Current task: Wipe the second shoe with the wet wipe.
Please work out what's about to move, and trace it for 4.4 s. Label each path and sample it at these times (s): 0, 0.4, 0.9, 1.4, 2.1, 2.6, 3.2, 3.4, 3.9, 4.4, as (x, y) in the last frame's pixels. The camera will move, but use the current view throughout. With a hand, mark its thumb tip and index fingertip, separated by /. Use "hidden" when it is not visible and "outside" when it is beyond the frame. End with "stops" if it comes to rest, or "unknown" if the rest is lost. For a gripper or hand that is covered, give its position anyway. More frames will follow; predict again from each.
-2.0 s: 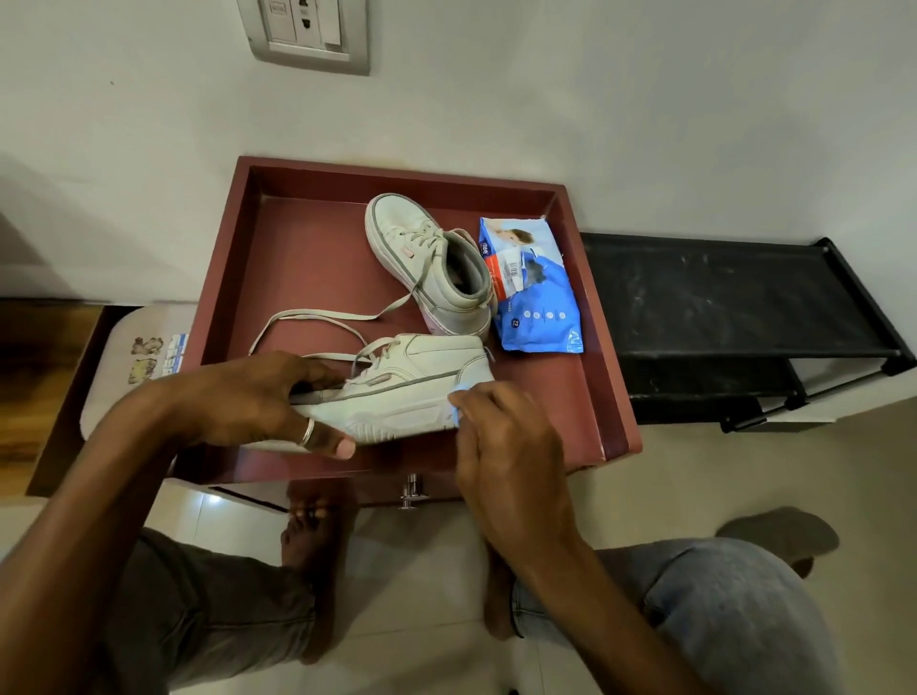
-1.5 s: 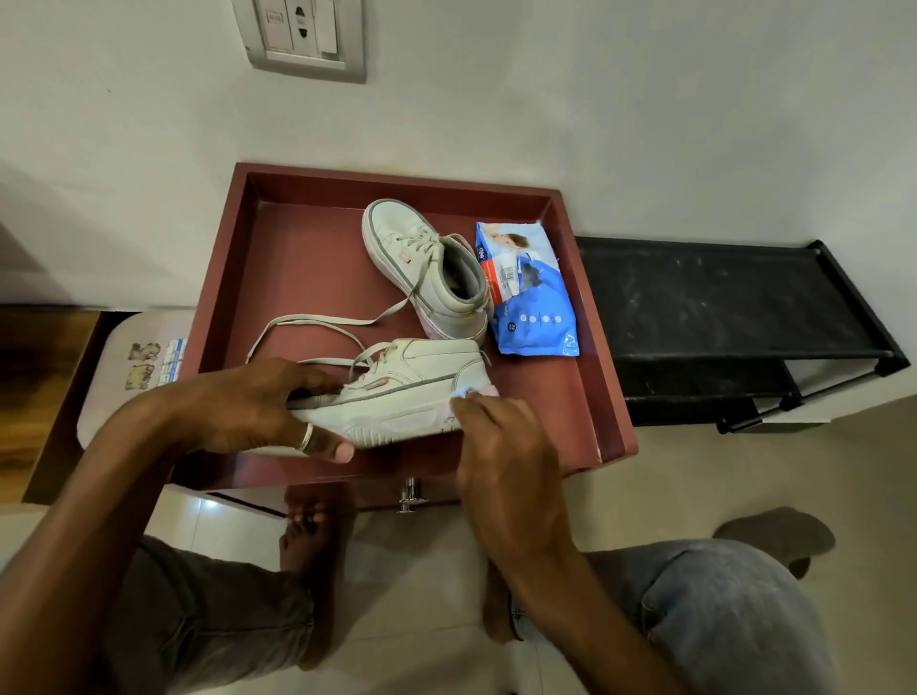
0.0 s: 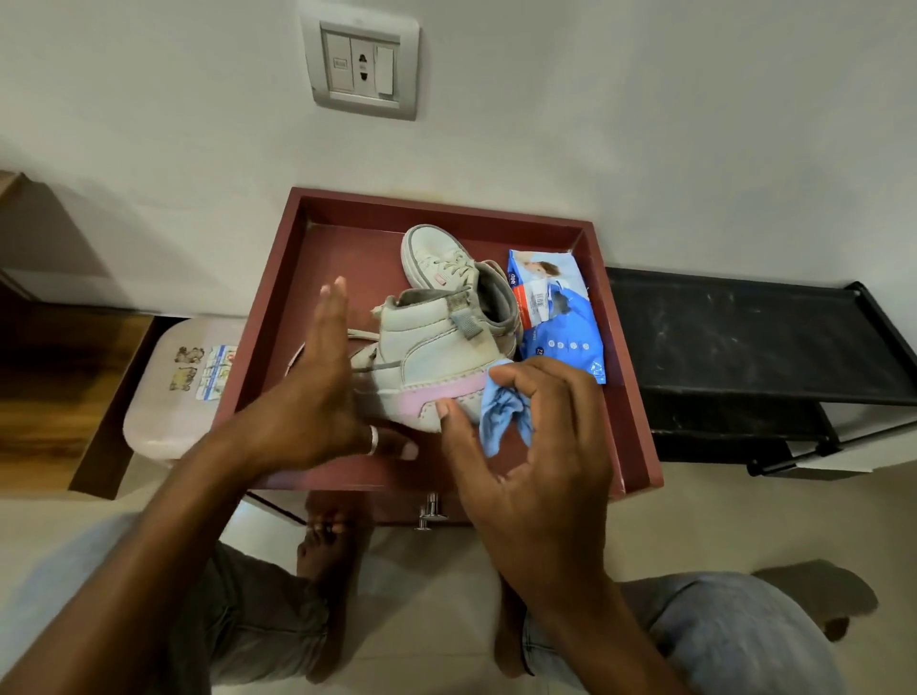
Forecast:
white sneaker: (423, 361) (400, 374) (388, 385) (409, 393) (401, 392) (420, 387) (421, 372) (428, 382) (419, 385) (442, 398)
blue wet wipe: (503, 411) (455, 360) (453, 361) (440, 370) (423, 383) (479, 382) (420, 391) (492, 358) (421, 386) (497, 366)
left hand: (413, 419)/(368, 294) (441, 443)/(403, 295) (443, 444)/(398, 287) (446, 458)/(406, 294) (451, 458)/(418, 292) (456, 457)/(410, 285) (450, 452)/(415, 289) (456, 453)/(406, 281) (459, 456)/(433, 296) (452, 476)/(438, 304)
right hand: (457, 401)/(502, 373) (458, 404)/(454, 361) (445, 403)/(426, 372) (474, 382)/(472, 343) (448, 410)/(440, 354) (498, 383)/(492, 349) (440, 416)/(439, 389) (507, 377)/(509, 349) (454, 407)/(450, 382) (508, 378)/(509, 352)

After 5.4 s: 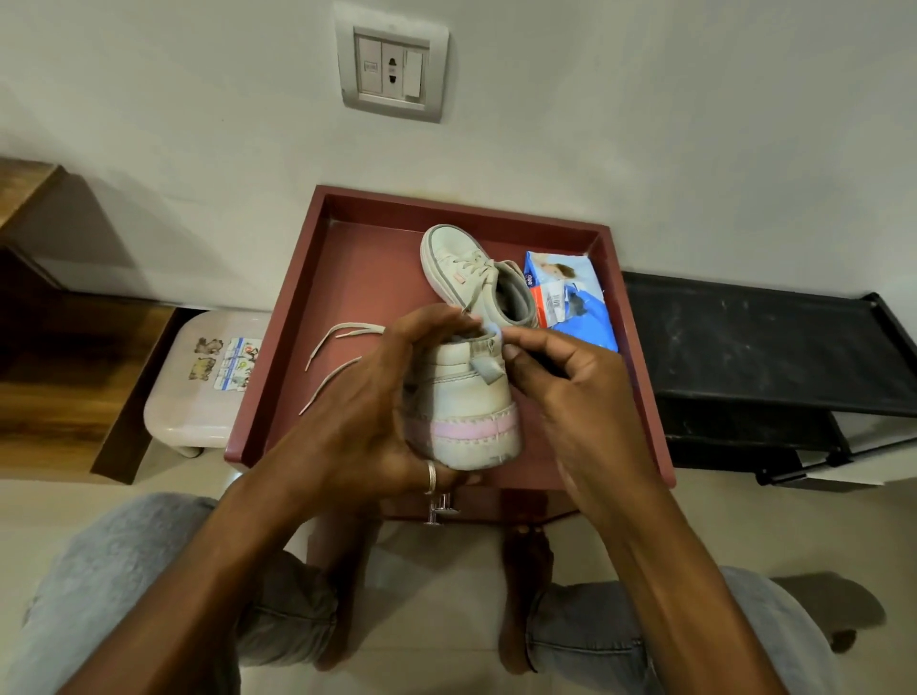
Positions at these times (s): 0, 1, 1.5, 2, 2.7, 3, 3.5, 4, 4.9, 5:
white sneaker: (461, 401) (473, 409) (432, 409) (413, 421) (411, 409) (414, 407) (419, 405) (415, 412) (408, 408) (405, 408)
blue wet wipe: (494, 334) (535, 351) (484, 402) (441, 450) (411, 357) (422, 362) (445, 336) (410, 371) (414, 342) (415, 333)
left hand: (472, 468)/(461, 311) (483, 473)/(490, 339) (379, 514)/(437, 420) (434, 442)/(403, 360) (398, 454)/(381, 439) (392, 434)/(376, 426) (388, 421)/(375, 420) (384, 425)/(373, 421) (370, 426)/(358, 423) (366, 427)/(356, 427)
right hand: (506, 349)/(496, 325) (534, 361)/(546, 333) (491, 399)/(480, 394) (445, 442)/(432, 438) (427, 356)/(413, 361) (433, 360)/(415, 362) (453, 330)/(443, 329) (415, 365)/(400, 369) (435, 345)/(419, 349) (433, 332)/(422, 338)

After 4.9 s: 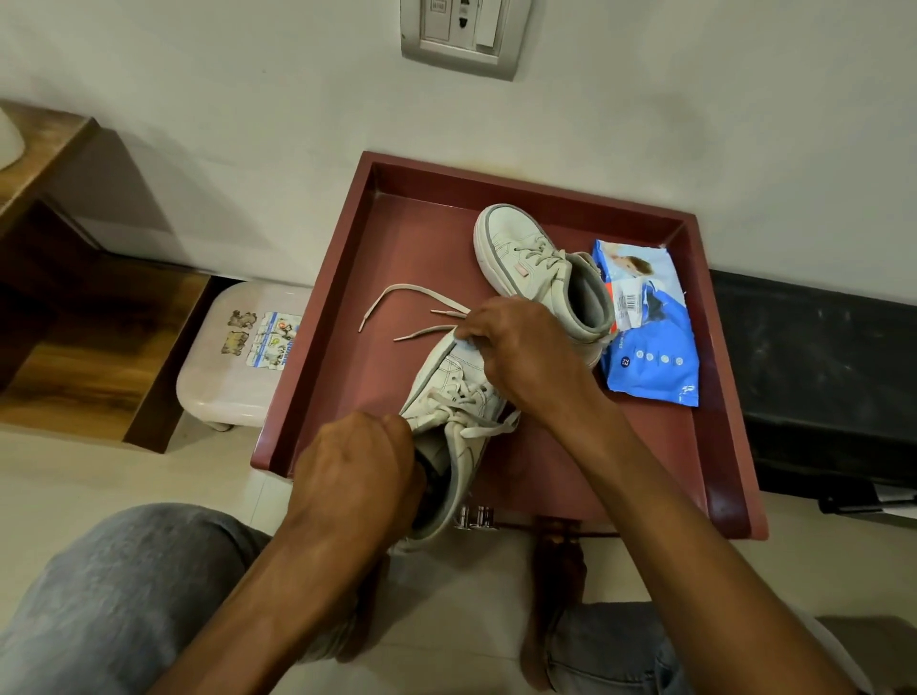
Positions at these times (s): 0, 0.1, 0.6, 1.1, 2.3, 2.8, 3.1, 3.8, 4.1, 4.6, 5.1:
white sneaker: (456, 423) (454, 422) (448, 419) (448, 419) (444, 410) (438, 414) (445, 414) (416, 386) (399, 342) (411, 339) (406, 338)
blue wet wipe: (464, 341) (466, 331) (486, 414) (480, 392) (475, 304) (492, 324) (503, 338) (534, 374) (551, 393) (539, 355) (629, 307)
left hand: (413, 441)/(398, 435) (408, 442)/(396, 439) (405, 446)/(393, 441) (414, 446)/(400, 445) (415, 447)/(403, 443) (423, 450)/(407, 438) (418, 436)/(406, 430) (387, 409)/(375, 432) (356, 377)/(350, 399) (382, 369)/(365, 346) (581, 343)/(590, 295)
right hand: (488, 347)/(470, 350) (488, 331)/(474, 338) (484, 386)/(485, 401) (489, 377)/(483, 376) (488, 306)/(479, 316) (451, 332)/(401, 322) (467, 308)/(449, 306) (542, 368)/(524, 341) (558, 385)/(541, 358) (544, 339)/(529, 323) (648, 298)/(646, 269)

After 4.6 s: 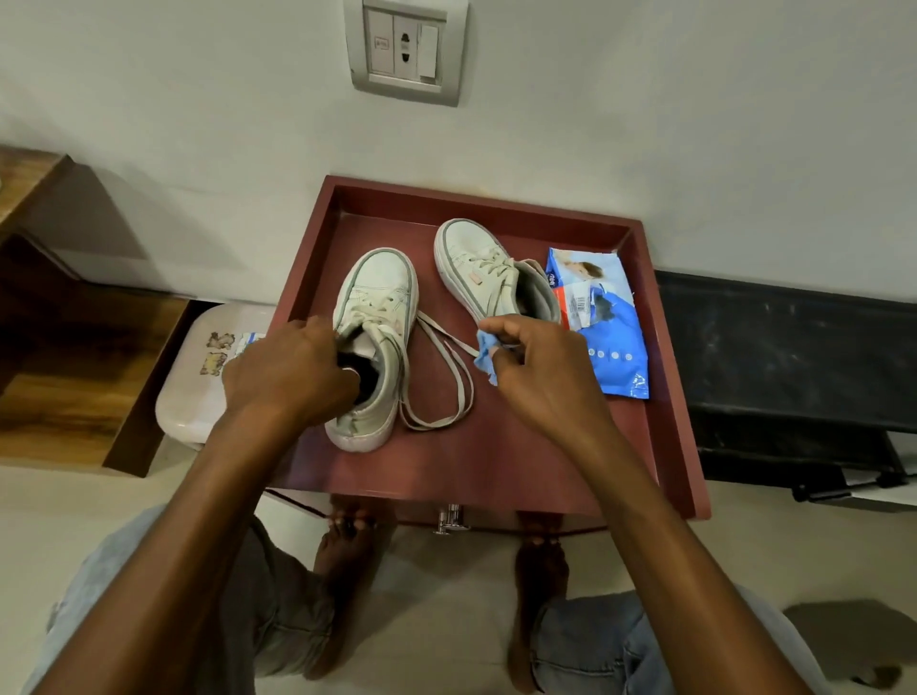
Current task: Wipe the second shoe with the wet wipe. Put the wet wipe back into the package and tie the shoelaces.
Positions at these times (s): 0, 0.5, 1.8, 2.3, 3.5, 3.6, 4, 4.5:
blue wet wipe: (487, 354) (566, 306) (600, 309) (604, 308) hidden hidden hidden hidden
white shoelace: (427, 367) (427, 367) (427, 367) (427, 367) (427, 367) (427, 367) (427, 367) (388, 318)
left hand: (342, 375)/(325, 354) (520, 340)/(526, 296) (588, 419)/(584, 377) (590, 419)/(586, 379) (584, 404)/(579, 368) (569, 388)/(570, 358) (423, 268)/(419, 259) (372, 293)/(352, 320)
right hand: (490, 338)/(477, 325) (583, 297)/(578, 270) (607, 303)/(607, 298) (605, 319)/(605, 328) (605, 288)/(592, 269) (592, 279)/(577, 263) (507, 265)/(500, 249) (393, 304)/(401, 307)

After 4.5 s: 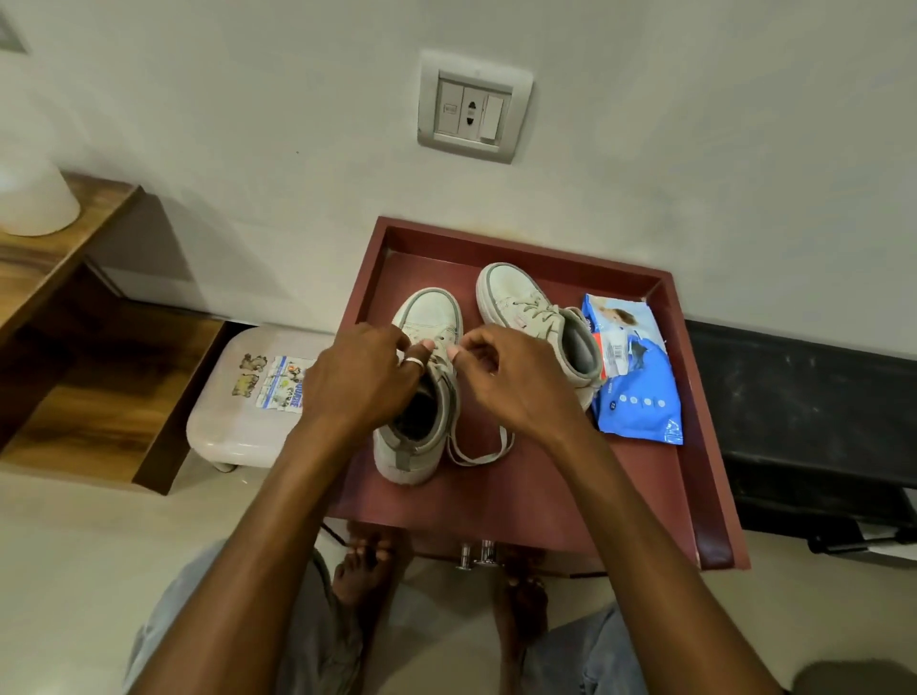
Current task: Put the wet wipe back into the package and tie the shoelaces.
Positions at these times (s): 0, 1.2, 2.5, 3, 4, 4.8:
white shoelace: (444, 358) (444, 305) (440, 201) (470, 218) (443, 202) (436, 221)
left hand: (433, 335)/(407, 357) (404, 255)/(405, 242) (405, 96)/(396, 39) (468, 199)/(478, 172) (430, 214)/(417, 161) (414, 207)/(401, 118)
right hand: (453, 347)/(457, 349) (486, 250)/(484, 247) (545, 126)/(548, 88) (489, 167)/(467, 160) (527, 149)/(513, 160) (440, 245)/(445, 227)

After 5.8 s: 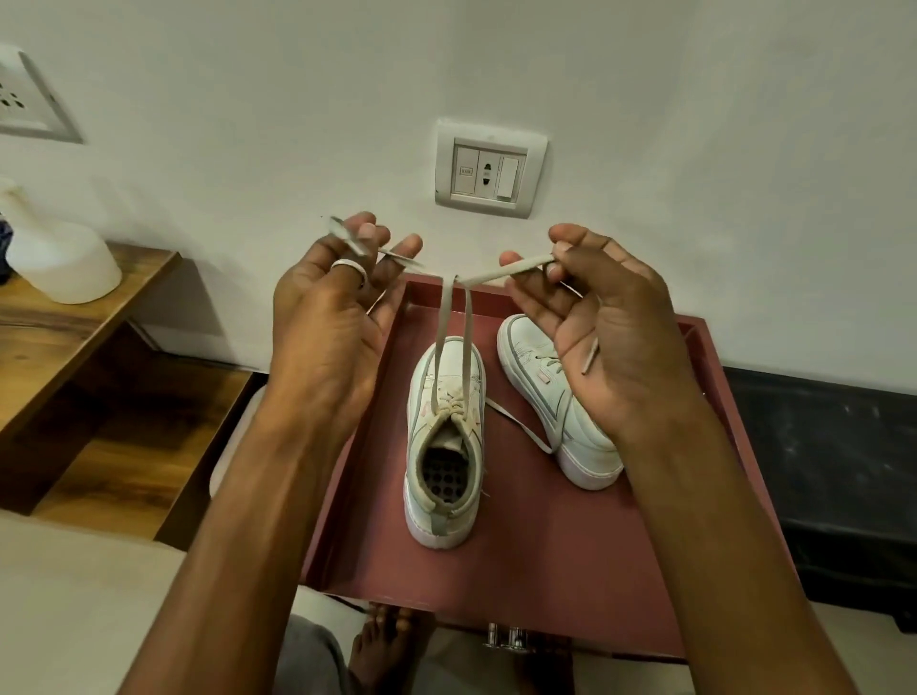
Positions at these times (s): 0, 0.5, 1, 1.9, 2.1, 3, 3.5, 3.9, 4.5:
white shoelace: (456, 282) (434, 361) (442, 404) (441, 408) (446, 407) (450, 364) (457, 362) (459, 361) (452, 365)
left hand: (379, 243)/(382, 226) (324, 288)/(336, 270) (298, 305)/(308, 323) (409, 402)/(427, 391) (421, 403)/(428, 400) (435, 365)/(455, 359) (444, 369)/(448, 345) (448, 371)/(450, 340) (454, 383)/(447, 359)
right hand: (553, 258)/(547, 239) (605, 294)/(597, 273) (646, 335)/(630, 315) (470, 424)/(452, 400) (486, 405)/(468, 407) (469, 361)/(455, 362) (462, 366)/(463, 345) (463, 370)/(466, 349) (457, 361)/(450, 365)

